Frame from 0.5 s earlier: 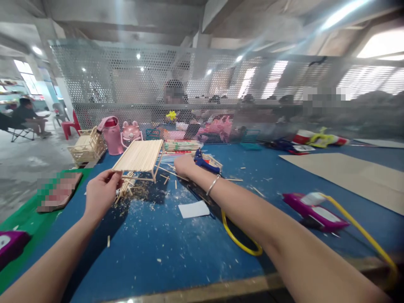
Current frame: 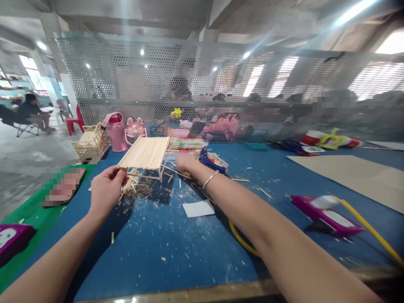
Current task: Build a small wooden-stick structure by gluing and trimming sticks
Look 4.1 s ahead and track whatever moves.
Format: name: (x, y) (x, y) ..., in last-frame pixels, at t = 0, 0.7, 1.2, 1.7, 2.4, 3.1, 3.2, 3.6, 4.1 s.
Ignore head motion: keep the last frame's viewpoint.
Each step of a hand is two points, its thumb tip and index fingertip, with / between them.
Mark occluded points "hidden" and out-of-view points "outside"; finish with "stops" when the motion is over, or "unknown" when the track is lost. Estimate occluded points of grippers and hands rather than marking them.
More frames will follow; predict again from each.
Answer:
wooden stick platform: (146, 155) (148, 155) (152, 160) (158, 172) (171, 185) stops
thin wooden stick: hidden hidden hidden (187, 135) (175, 188) (176, 199) stops
thin wooden stick: hidden hidden hidden hidden (222, 193) (215, 195) stops
left hand: (127, 169)/(126, 171) (130, 170)/(130, 172) (134, 172)/(134, 174) (152, 187)/(148, 194) (161, 207)/(156, 211) (154, 197)/(150, 203) (155, 197)/(151, 204) (153, 195)/(150, 203) (153, 199)/(151, 202)
right hand: (171, 165)/(172, 161) (174, 172)/(175, 170) (170, 170)/(171, 165) (196, 152)/(190, 154) (206, 192)/(193, 191) (204, 195)/(199, 199) stops

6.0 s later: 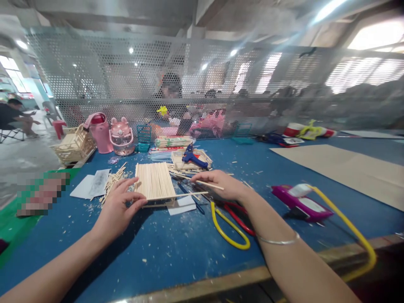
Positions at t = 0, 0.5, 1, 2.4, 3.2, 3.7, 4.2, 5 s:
thin wooden stick: (177, 195) (175, 196) (165, 199) (175, 195) (182, 190) (188, 189) (184, 184) (158, 165)
thin wooden stick: (208, 184) (177, 225) stops
blue-handled cutting pliers: (193, 196) (193, 196) (193, 196) hidden (188, 179) (193, 153) (193, 163) (176, 187)
left hand: (144, 197)/(145, 200) (141, 197)/(142, 199) (141, 197)/(142, 199) (166, 195)/(166, 205) (164, 199)/(167, 202) (170, 200)/(174, 208) (170, 197)/(172, 209) (152, 181)/(157, 192)
right hand: (199, 182)/(190, 184) (196, 184)/(183, 178) (177, 197)/(174, 199) (180, 190)/(176, 183) (189, 182)/(192, 186) (214, 155)/(207, 165) (207, 205)/(177, 165) (193, 206)/(169, 174)

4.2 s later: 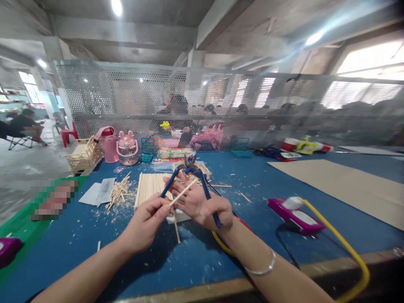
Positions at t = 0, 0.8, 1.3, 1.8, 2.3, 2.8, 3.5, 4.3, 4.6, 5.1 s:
thin wooden stick: (183, 193) (161, 175) (168, 179) (168, 183) (170, 180) (173, 211) (171, 209) (178, 198) (182, 185) (180, 209)
blue-handled cutting pliers: (190, 175) (176, 196) (173, 200) (167, 201) (172, 202) (196, 191) (195, 197) stops
small white sandpaper piece: (179, 216) (179, 216) (179, 216) (179, 216) (179, 216) (179, 216) (180, 216) (180, 215) (179, 217) (187, 222)
left hand: (171, 203)/(172, 215) (156, 190)/(159, 200) (160, 194)/(162, 207) (157, 193)/(153, 211) (159, 197)/(162, 211) (171, 214)/(170, 230) (170, 215)/(173, 200) (176, 226)/(171, 227) (168, 222)/(167, 223) (171, 224)/(171, 224)
right hand: (202, 211)/(177, 176) (191, 214)/(171, 184) (179, 216)/(166, 192) (176, 212)/(167, 184) (181, 218)/(165, 198) (199, 199)/(196, 186) (173, 215)/(172, 218) (190, 204)/(192, 212) (188, 190)/(188, 198) (187, 214)/(191, 222)

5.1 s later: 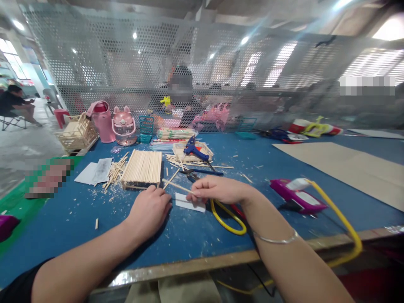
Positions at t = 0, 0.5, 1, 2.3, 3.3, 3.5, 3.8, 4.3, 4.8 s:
thin wooden stick: (182, 189) (197, 172) (187, 162) (163, 176) (161, 167) (161, 167) (161, 167) (164, 174) (164, 173)
yellow and red handled scissors: (226, 214) (226, 214) (226, 214) (244, 208) (191, 209) (190, 209) (188, 211) (186, 211) (187, 208)
small white sandpaper piece: (189, 202) (180, 196) (179, 195) (174, 200) stops
left hand: (171, 203)/(172, 203) (173, 212)/(179, 211) (174, 197)/(177, 200) (165, 181)/(169, 181) (167, 188)/(174, 192) (168, 190)/(176, 191) (166, 191)/(175, 190) (164, 190)/(173, 190) (167, 187)/(174, 187)
right hand: (189, 194)/(193, 202) (182, 186)/(185, 185) (177, 178)/(180, 187) (256, 208)/(243, 195) (173, 217)/(178, 191) (173, 216)/(178, 190) (170, 216)/(177, 190) (162, 227)/(174, 191) (164, 227)/(171, 190)

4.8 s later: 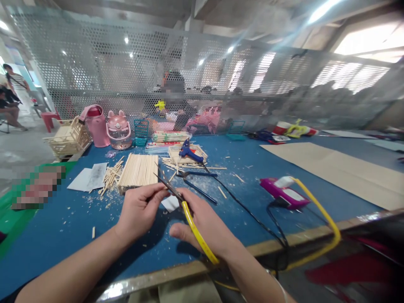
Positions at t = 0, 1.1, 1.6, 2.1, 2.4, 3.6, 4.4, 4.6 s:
thin wooden stick: (162, 177) (165, 181) (163, 177) (165, 178) (188, 173) (182, 179) (184, 183) (185, 176)
yellow and red handled scissors: (187, 211) (187, 218) (228, 199) (235, 199) stops
small white sandpaper piece: (170, 203) (170, 203) (170, 203) (170, 203) (170, 203) (175, 203) (179, 202) (181, 203)
left hand: (166, 191)/(172, 190) (166, 194)/(171, 192) (163, 198)/(174, 188) (173, 199)/(164, 179) (166, 198)/(170, 192) (166, 221)/(174, 218) (178, 204)/(175, 214) (152, 181)/(153, 189)
right hand: (165, 231)/(169, 193) (161, 232)/(168, 197) (222, 197)/(224, 191) (173, 207)/(171, 207) (182, 184)/(180, 189) (176, 194)/(180, 200) (175, 195)/(174, 202) (177, 186)/(174, 194)

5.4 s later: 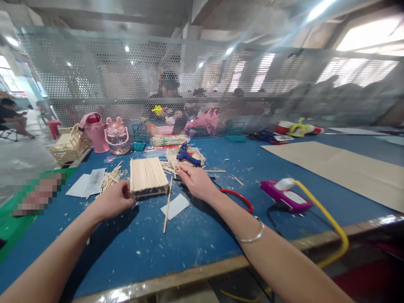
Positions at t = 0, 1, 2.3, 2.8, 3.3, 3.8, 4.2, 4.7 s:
thin wooden stick: (175, 172) (148, 187) (149, 186) (152, 186) (153, 186) (160, 186) (158, 193) (158, 194)
yellow and red handled scissors: (232, 200) (232, 200) (232, 200) (232, 200) (232, 200) (232, 200) (232, 200) (216, 201)
left hand: (133, 199)/(129, 196) (135, 189)/(136, 186) (135, 192)/(134, 188) (140, 188)/(140, 189) (140, 188)/(140, 189) (155, 190)/(158, 183) (159, 197)/(160, 205) (155, 192)/(158, 203)
right hand: (177, 172)/(175, 176) (163, 182)/(160, 184) (167, 183)/(163, 186) (183, 165)/(180, 163) (169, 183)/(167, 185) (165, 184)/(162, 186) (167, 191)/(161, 190) (215, 198)/(211, 187)

